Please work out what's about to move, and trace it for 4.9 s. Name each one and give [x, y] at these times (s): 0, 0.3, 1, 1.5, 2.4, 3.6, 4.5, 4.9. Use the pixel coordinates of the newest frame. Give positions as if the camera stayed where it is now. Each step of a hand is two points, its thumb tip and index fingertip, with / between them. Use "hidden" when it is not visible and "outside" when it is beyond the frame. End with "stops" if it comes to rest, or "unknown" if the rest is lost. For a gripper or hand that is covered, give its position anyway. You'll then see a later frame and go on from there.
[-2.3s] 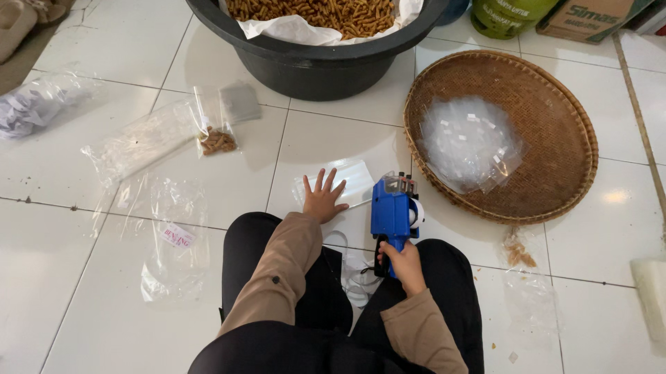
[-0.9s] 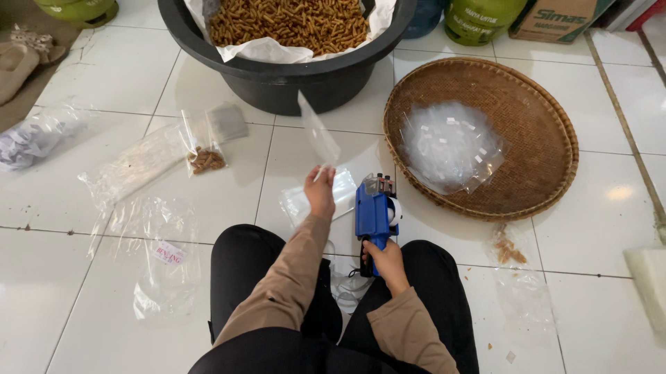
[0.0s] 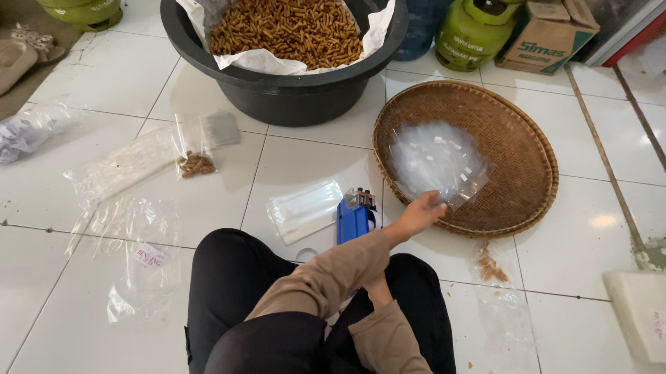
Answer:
blue price label gun: [355, 218] [365, 225] [363, 229] [349, 217] [368, 236] [427, 224] [358, 227] [336, 218]
small clear plastic bag: [306, 210] [306, 210] [306, 210] [306, 210] [309, 208] [440, 146] hidden hidden
left hand: [446, 199]/[439, 186] [346, 193]/[330, 168] [323, 231]/[309, 194] [316, 213]/[311, 193] [301, 208]/[290, 193] [417, 149]/[420, 143] [306, 223]/[298, 196] [314, 232]/[311, 200]
right hand: [349, 250]/[354, 251] [355, 251]/[355, 254] [356, 259]/[358, 260] [345, 251]/[352, 252] [362, 271]/[362, 271] [393, 245]/[394, 243] [353, 261]/[360, 264] [340, 251]/[349, 245]

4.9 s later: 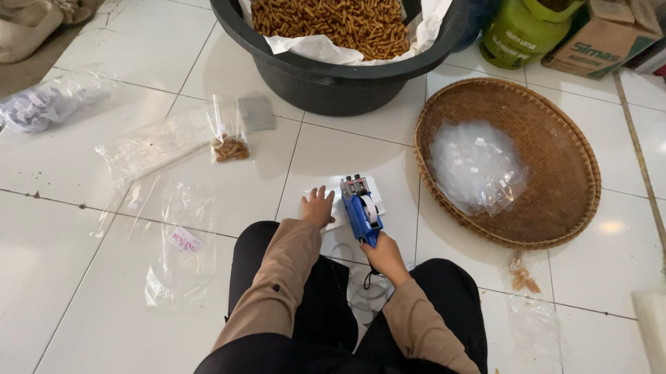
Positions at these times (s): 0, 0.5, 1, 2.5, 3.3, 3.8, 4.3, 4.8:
blue price label gun: [360, 210] [382, 240] [393, 228] [390, 212] [390, 219] [391, 220] [394, 227] [396, 227]
small clear plastic bag: [339, 201] [339, 201] [341, 199] [473, 166] hidden hidden hidden hidden
left hand: [335, 221]/[334, 188] [336, 207]/[325, 179] [314, 184]/[315, 185] [470, 190]/[458, 182] outside outside outside [339, 186]/[339, 174]
right hand: [363, 244]/[371, 239] [379, 273]/[380, 271] [385, 260]/[384, 258] [382, 251]/[383, 250] [381, 248]/[379, 248] [382, 251]/[382, 250] [383, 256]/[385, 255] [387, 261]/[390, 264]

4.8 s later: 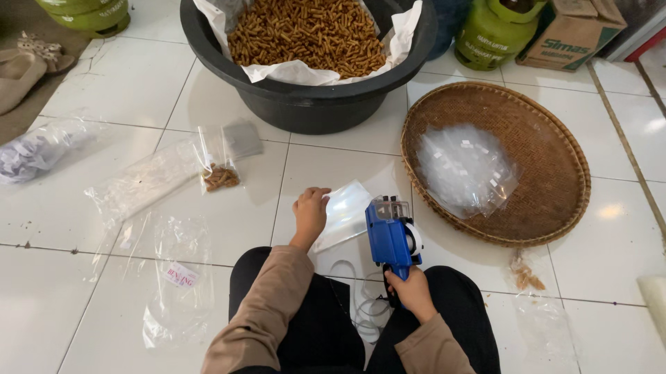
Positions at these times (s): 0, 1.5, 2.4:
small clear plastic bag: [340, 214] [335, 216] [447, 164]
left hand: [330, 202]/[329, 190] [308, 203]/[306, 204] [416, 178]/[405, 160]
right hand: [386, 273]/[390, 275] [393, 268]/[391, 268] [379, 260]/[378, 261]

